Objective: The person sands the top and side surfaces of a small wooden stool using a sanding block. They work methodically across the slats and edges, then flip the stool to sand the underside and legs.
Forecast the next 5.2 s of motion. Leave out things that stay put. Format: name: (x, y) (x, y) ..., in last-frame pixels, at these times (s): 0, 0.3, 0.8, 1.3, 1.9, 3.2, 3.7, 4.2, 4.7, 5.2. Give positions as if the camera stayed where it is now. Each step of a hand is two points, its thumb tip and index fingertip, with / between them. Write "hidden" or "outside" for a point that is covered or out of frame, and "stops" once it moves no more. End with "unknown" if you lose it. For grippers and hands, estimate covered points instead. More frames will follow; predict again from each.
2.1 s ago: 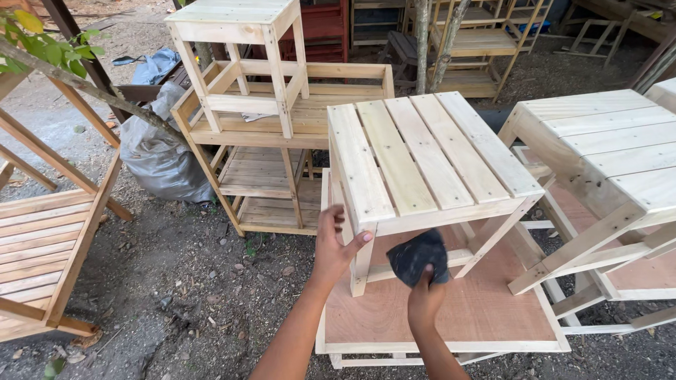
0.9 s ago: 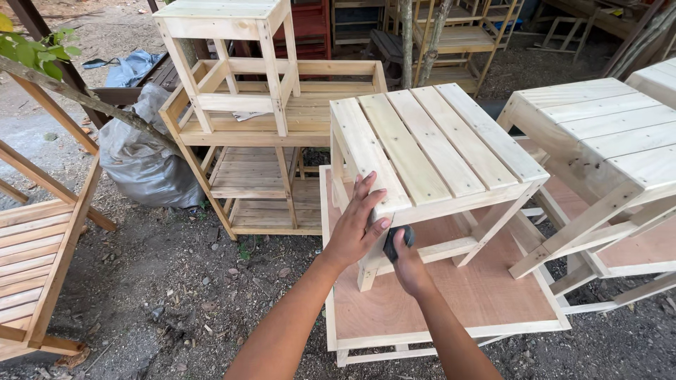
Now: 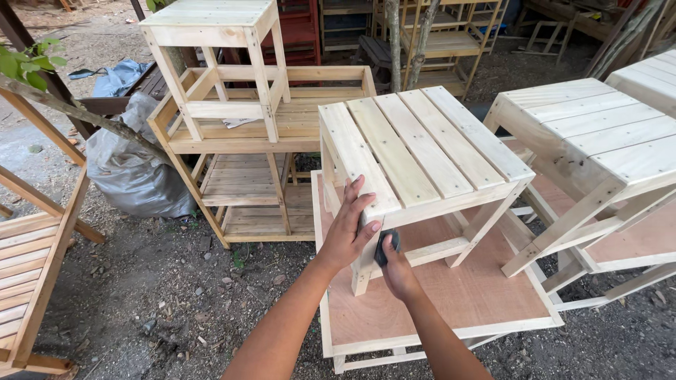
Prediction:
small slatted wooden stool: (415, 175) (415, 174) (415, 176) (414, 175) (418, 174) (416, 175) (417, 174) (415, 173) (413, 169) (407, 160)
black sanding pad: (387, 246) (390, 240) (386, 247) (381, 256) (383, 246) (382, 262) (381, 251) (405, 276) (462, 317) (396, 273)
left hand: (380, 224)/(373, 196) (380, 222)/(374, 193) (380, 224)/(373, 196) (378, 229)/(374, 199) (378, 232)/(374, 200) (380, 221)/(375, 199) (381, 222)/(374, 197) (370, 234)/(357, 199) (371, 241)/(369, 242) (360, 182)/(363, 195)
right hand: (390, 234)/(374, 226) (393, 230)/(376, 222) (392, 233)/(376, 221) (383, 233)/(370, 225) (382, 229)/(369, 221) (386, 250)/(373, 246) (387, 239)/(369, 234) (432, 281)/(418, 275) (467, 310)/(454, 310) (391, 281)/(384, 286)

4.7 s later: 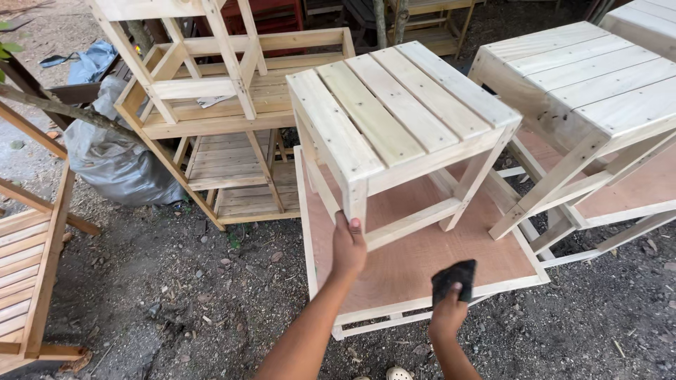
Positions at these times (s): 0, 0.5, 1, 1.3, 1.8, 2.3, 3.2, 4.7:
small slatted wooden stool: (395, 137) (388, 127) (377, 122) (382, 130) (378, 128) (381, 128) (371, 118) (359, 109)
black sanding pad: (453, 282) (385, 243) (382, 233) (383, 230) (381, 238) (384, 241) (376, 215) (374, 229)
left hand: (356, 215)/(355, 216) (339, 155)/(345, 169) (325, 142)/(334, 154) (337, 153)/(344, 165) (334, 149)/(343, 159) (334, 148)/(343, 159) (321, 128)/(329, 142) (335, 151)/(310, 151)
right hand: (457, 275)/(445, 275) (379, 252)/(375, 258) (376, 240)/(374, 261) (378, 231)/(372, 252) (379, 237)/(373, 255) (381, 239)/(378, 262) (375, 219)/(371, 244) (373, 228)/(368, 248)

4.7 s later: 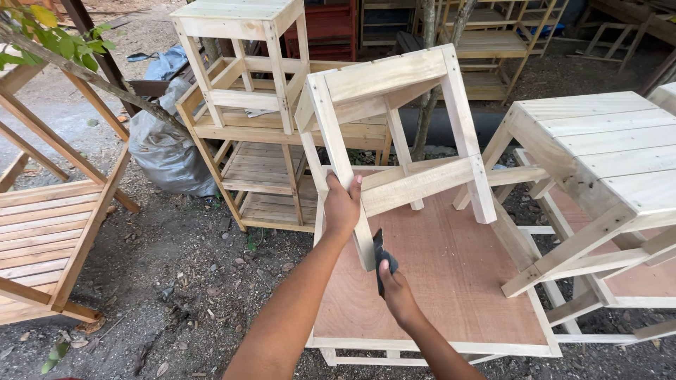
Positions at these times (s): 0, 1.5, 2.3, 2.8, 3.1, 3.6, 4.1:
black sanding pad: (383, 260) (378, 232) (377, 239) (375, 231) (378, 241) (375, 235) (376, 260)
right hand: (382, 259)/(375, 278) (377, 231)/(363, 240) (374, 233)/(360, 240) (373, 234)/(358, 243) (374, 239)/(361, 251) (370, 238)/(362, 244) (371, 255)/(359, 269)

